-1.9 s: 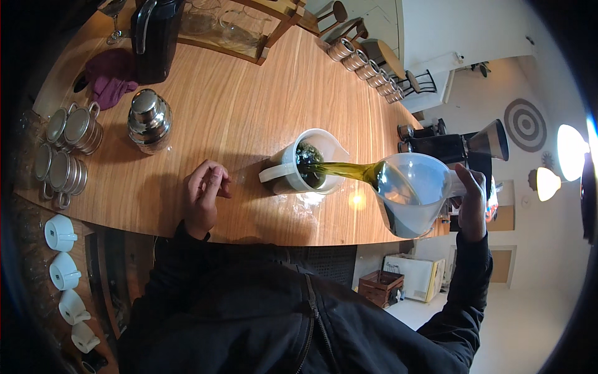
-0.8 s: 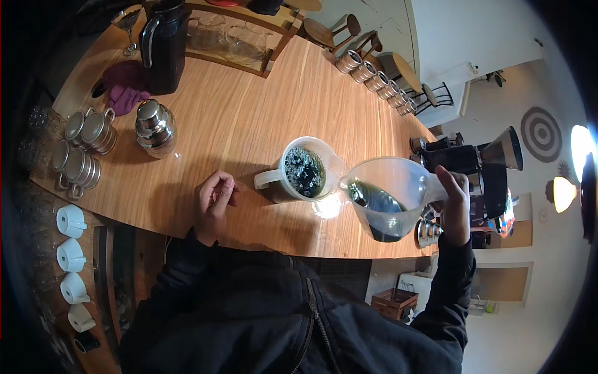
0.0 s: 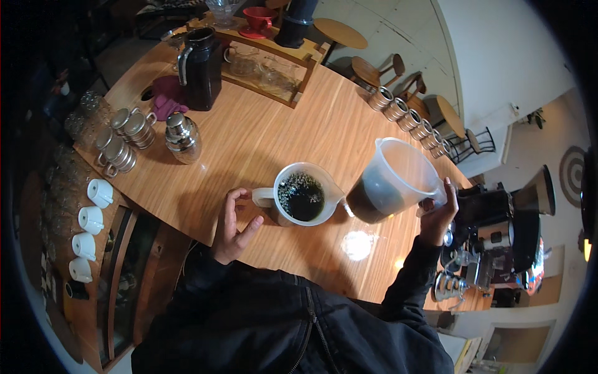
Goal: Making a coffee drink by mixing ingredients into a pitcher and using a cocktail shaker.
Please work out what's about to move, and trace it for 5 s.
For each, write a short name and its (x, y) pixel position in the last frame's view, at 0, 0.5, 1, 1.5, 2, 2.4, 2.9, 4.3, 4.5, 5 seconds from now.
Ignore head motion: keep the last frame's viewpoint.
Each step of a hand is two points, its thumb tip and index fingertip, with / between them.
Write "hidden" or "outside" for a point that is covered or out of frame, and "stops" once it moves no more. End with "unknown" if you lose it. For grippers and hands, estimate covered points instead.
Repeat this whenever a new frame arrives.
tall translucent plastic pitcher: (391, 182) (333, 124) (272, 85) (255, 79) stops
short wide plastic measuring jug: (302, 195) (302, 195) (302, 195) (302, 195) (302, 195) (306, 200) (324, 193) stops
steel cocktail shaker body: (185, 148) (185, 148) (185, 148) (185, 148) (210, 168) (233, 191) (234, 205) (226, 244) (220, 216) (250, 194)
steel shaker strainer lid: (180, 132) (180, 132) (180, 132) (180, 132) (210, 158) (234, 184) (239, 200) (204, 218) (190, 201) (205, 205)
small steel shaker cap: (176, 121) (176, 121) (176, 121) (176, 121) (207, 150) (232, 179) (239, 197) (197, 199) (176, 187) (202, 189)
left hand: (259, 219)/(248, 192) (233, 225)/(220, 201) (192, 210)/(182, 193) (200, 155)/(172, 120) (223, 180)/(219, 147) (242, 210)/(247, 171) (247, 221)/(246, 182) (203, 229)/(209, 193) (189, 211)/(198, 174) (195, 224)/(220, 205)
right hand: (447, 181)/(437, 184) (380, 129)/(369, 134) (303, 87)/(288, 96) (271, 85)/(259, 94) (359, 224)/(385, 196) (279, 225)/(326, 209) (313, 235)/(348, 222) (213, 267)/(247, 204) (204, 240)/(243, 185) (228, 212)/(285, 195)

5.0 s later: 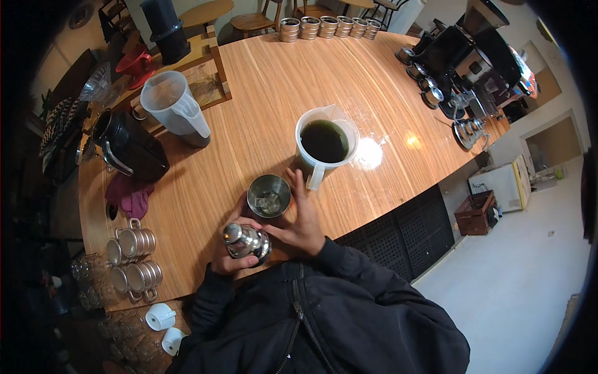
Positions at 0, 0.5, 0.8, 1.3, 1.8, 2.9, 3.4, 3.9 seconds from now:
short wide plastic measuring jug: (324, 141) (324, 140) (348, 148) (353, 144) (350, 148) (375, 148) (389, 141) (390, 138)
steel cocktail shaker body: (269, 197) (304, 185) stops
steel shaker strainer lid: (246, 242) (277, 233) (298, 227) (284, 243) (265, 253) (242, 258) stops
small steel shaker cap: (233, 234) (272, 225) (300, 220) (281, 243) (258, 256) (234, 261) (232, 266) (230, 266)
left hand: (253, 263)/(254, 228) (294, 246)/(285, 220) (314, 239)/(298, 218) (303, 246)/(278, 225) (284, 252)/(254, 234) (262, 258)/(235, 237) stops
right hand: (265, 227)/(295, 171) (316, 189)/(317, 179) (385, 169)/(374, 170) (376, 121)/(379, 133) (369, 111)/(384, 127) (399, 108)/(415, 126) (415, 99)/(427, 117) (412, 116)/(413, 107)

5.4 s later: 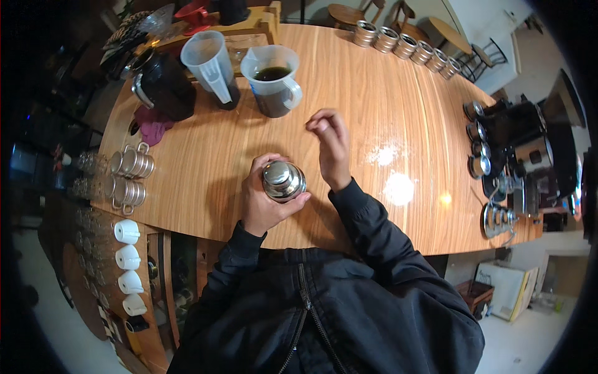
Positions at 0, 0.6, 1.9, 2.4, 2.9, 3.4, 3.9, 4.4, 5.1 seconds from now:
steel cocktail shaker body: (285, 186) (288, 187) (277, 181) (282, 195) (347, 222) (377, 219) (380, 201) (389, 212) (384, 217)
steel shaker strainer lid: (282, 180) (282, 181) (304, 150) (299, 184) (374, 214) (379, 209) (380, 190) (381, 201) (407, 203)
small steel shaker cap: (277, 174) (276, 176) (318, 136) (305, 177) (389, 209) (382, 201) (384, 179) (376, 193) (420, 197)
ribbed metal mug: (128, 194) (128, 194) (128, 194) (134, 196) (265, 199) (283, 180) (299, 181) (314, 180) (314, 180)
left hand: (307, 193)/(279, 155) (302, 196)/(282, 158) (185, 199)/(171, 190) (136, 208)/(130, 206) (246, 211)/(252, 212) (262, 195)/(273, 202) (279, 192)/(272, 164) (247, 180)/(246, 165) (221, 176)/(223, 168)
right hand: (318, 124)/(313, 115) (279, 205)/(281, 164) (293, 175)/(304, 144) (272, 210)/(308, 164) (335, 226)/(383, 198) (351, 230)/(390, 198) (363, 216)/(386, 178) (369, 224)/(397, 182) (371, 231)/(395, 193)

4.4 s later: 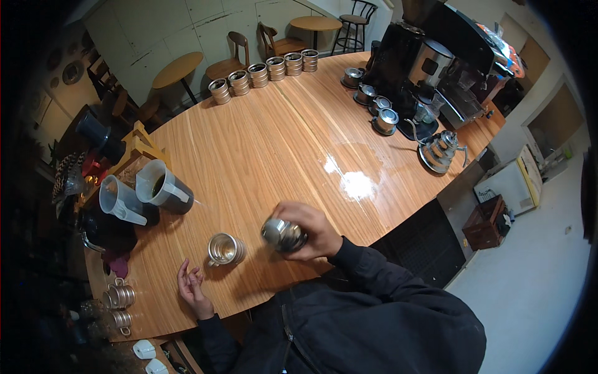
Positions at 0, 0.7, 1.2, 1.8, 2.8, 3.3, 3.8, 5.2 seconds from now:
steel cocktail shaker body: (292, 238) (281, 247) (287, 289) (328, 283) (311, 268) (287, 252) (286, 272) (265, 235)
steel shaker strainer lid: (280, 234) (291, 225) (295, 251) (333, 247) (316, 230) (288, 243) (282, 267) (250, 237)
small steel shaker cap: (271, 230) (298, 212) (299, 232) (336, 229) (319, 214) (287, 235) (276, 263) (183, 307)
left hand: (190, 274)/(187, 262) (177, 278)/(176, 271) (176, 278)/(176, 274) (190, 274)/(191, 269) (198, 278)/(198, 273) (193, 281)/(192, 277) (270, 286)/(253, 262) (169, 301)/(184, 302)
right hand: (286, 257)/(281, 210) (281, 265)/(276, 223) (304, 286)/(289, 235) (334, 280)/(325, 234) (312, 271)/(305, 228) (288, 265)/(288, 225) (283, 282)/(272, 249) (269, 243)/(238, 227)

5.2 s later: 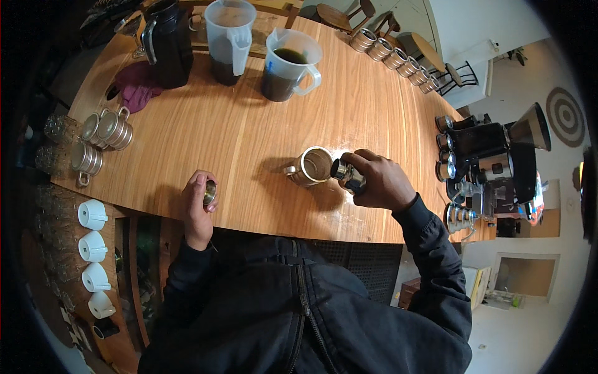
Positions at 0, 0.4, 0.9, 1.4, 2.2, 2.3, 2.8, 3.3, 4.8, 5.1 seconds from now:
steel cocktail shaker body: (365, 182) (381, 201) (380, 213) (375, 219) (383, 206) (385, 203) (386, 183) (382, 169) (398, 164) (397, 177)
steel shaker strainer lid: (349, 174) (350, 178) (352, 181) (352, 184) (349, 175) (349, 175) (346, 168) (347, 163) (359, 155) (354, 161)
small steel shaker cap: (209, 193) (186, 186) (180, 171) (181, 168) (196, 176) (199, 179) (210, 193) (213, 194) (211, 185) (206, 183)
left hand: (197, 175)/(213, 187) (179, 169)/(194, 181) (178, 155)/(190, 168) (181, 154)/(191, 167) (192, 160)/(204, 172) (195, 162)/(206, 174) (211, 178)/(218, 188) (224, 188)/(224, 191) (227, 185)/(221, 177) (221, 182)/(220, 176)
right hand: (359, 190)/(346, 158) (357, 204)/(348, 164) (351, 208)/(349, 177) (351, 204)/(345, 179) (351, 205)/(351, 173) (353, 203)/(350, 170) (368, 187)/(345, 154) (372, 177)/(340, 148) (384, 178)/(354, 139) (373, 186)/(350, 146)

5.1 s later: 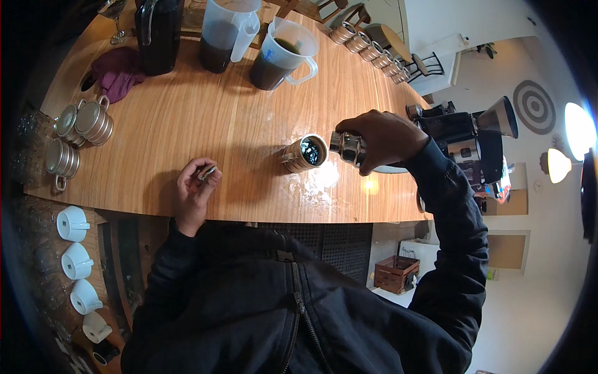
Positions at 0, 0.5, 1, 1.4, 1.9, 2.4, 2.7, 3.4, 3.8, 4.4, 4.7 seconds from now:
steel cocktail shaker body: (385, 161) (344, 189) (214, 147) (206, 138) (211, 136) (217, 122) stops
steel shaker strainer lid: (349, 147) (335, 150) (218, 137) (202, 123) (206, 127) (211, 114) stops
small steel shaker cap: (206, 173) (200, 162) (223, 129) (199, 114) (203, 119) (208, 106) stops
ribbed metal mug: (306, 153) (306, 153) (306, 153) (306, 153) (313, 146) (337, 82) (334, 60) (324, 32) (326, 25) stops
left hand: (219, 172)/(215, 166) (201, 161)/(205, 154) (232, 152)/(214, 119) (209, 118)/(202, 100) (204, 134)/(196, 109) (201, 124)/(187, 102) (201, 124)/(187, 102) (206, 129)/(189, 104) (208, 134)/(187, 110) stops
right hand: (367, 169)/(344, 133) (345, 175)/(332, 144) (196, 167)/(227, 119) (260, 188)/(305, 173) (293, 153)/(315, 135) (325, 83)/(342, 80) (321, 64)/(343, 59) (313, 38)/(329, 38) (315, 31)/(332, 31) stops

